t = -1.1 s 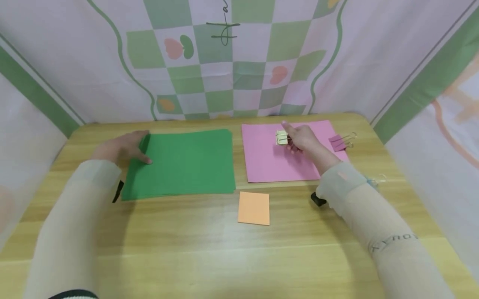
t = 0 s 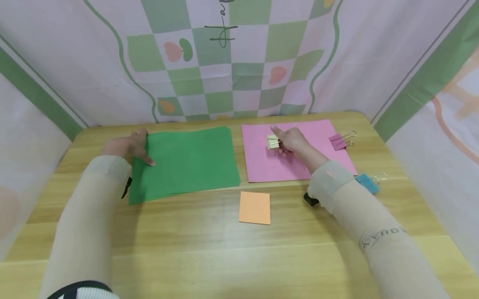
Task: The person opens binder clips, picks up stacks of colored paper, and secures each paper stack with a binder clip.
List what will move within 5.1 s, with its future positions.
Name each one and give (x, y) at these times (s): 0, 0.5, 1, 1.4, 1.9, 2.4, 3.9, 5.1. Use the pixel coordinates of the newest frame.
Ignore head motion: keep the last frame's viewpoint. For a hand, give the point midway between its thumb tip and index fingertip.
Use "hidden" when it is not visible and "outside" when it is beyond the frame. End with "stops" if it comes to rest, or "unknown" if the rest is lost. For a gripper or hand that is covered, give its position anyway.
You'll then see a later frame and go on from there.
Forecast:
green paper stack: (187, 163) (189, 162) (190, 163) (191, 166) (194, 167) (183, 156) (188, 149) (179, 150)
pale yellow binder clip: (273, 142) (270, 143) (266, 142) (263, 142) (262, 140) (258, 140) (244, 140) (231, 143)
left hand: (161, 149) (162, 145) (155, 142) (155, 147) (163, 155) (150, 138) (153, 133) (144, 136)
right hand: (284, 136) (280, 137) (277, 135) (273, 135) (273, 134) (270, 134) (256, 133) (248, 134)

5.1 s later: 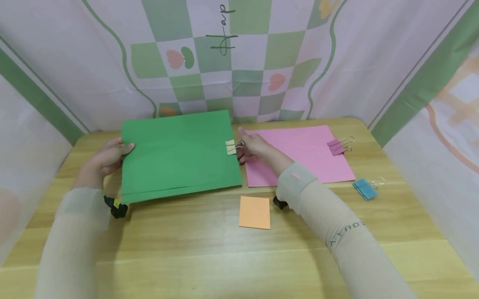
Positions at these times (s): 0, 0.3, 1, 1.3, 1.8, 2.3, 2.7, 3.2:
green paper stack: (180, 154) (176, 155) (174, 164) (176, 165) stops
pale yellow binder clip: (231, 147) (227, 148) (222, 154) stops
left hand: (145, 140) (141, 143) (142, 145) (143, 146) (139, 144) (163, 151) (215, 180) (253, 201)
right hand: (247, 138) (254, 138) (277, 141) (296, 139) (340, 140) (368, 142) (389, 143) (407, 146)

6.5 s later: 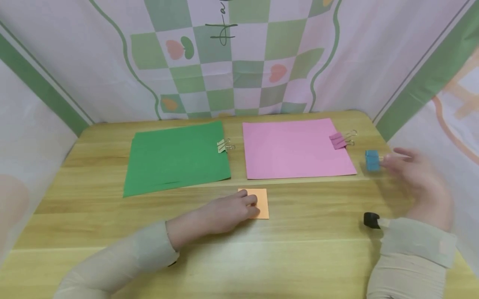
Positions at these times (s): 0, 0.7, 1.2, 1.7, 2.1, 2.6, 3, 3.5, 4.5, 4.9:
blue binder clip: (372, 161) (373, 143) (361, 135) (344, 136) (343, 136) (333, 140) (324, 143) (316, 148) (309, 152) (304, 153)
left hand: (260, 215) (260, 215) (260, 214) (260, 214) (259, 215) (259, 200) (259, 200) (259, 202) (258, 202) (260, 195)
right hand: (393, 154) (396, 149) (385, 143) (367, 137) (365, 137) (356, 140) (346, 143) (338, 146) (330, 150) (326, 151)

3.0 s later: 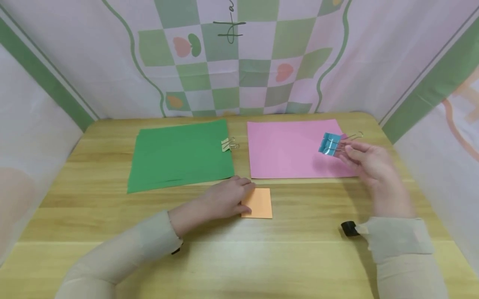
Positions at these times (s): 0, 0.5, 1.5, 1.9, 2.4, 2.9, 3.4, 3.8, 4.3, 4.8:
blue binder clip: (330, 145) (322, 149) (314, 153) (310, 154) (304, 155) (294, 160) (283, 166) (279, 166) (275, 169) (274, 171)
orange sticky note pad: (257, 203) (257, 204) (257, 203) (257, 205) (259, 211) (258, 201) (255, 187) (255, 181) stops
left hand: (263, 200) (262, 202) (262, 202) (264, 194) (262, 194) (259, 185) (255, 173) (255, 169) stops
right hand: (352, 144) (344, 147) (336, 151) (332, 152) (324, 152) (315, 156) (306, 161) (302, 160) (295, 163) (294, 164)

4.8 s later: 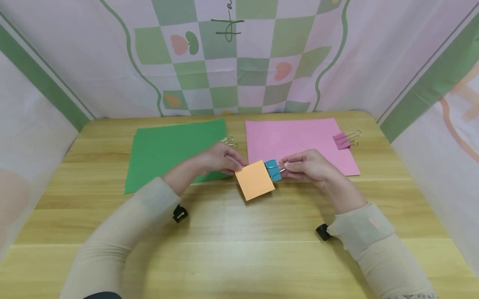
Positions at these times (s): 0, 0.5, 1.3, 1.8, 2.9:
blue binder clip: (273, 170) (271, 170) (268, 173) (266, 180) hidden
right hand: (293, 164) (290, 164) (287, 167) (285, 176) unknown

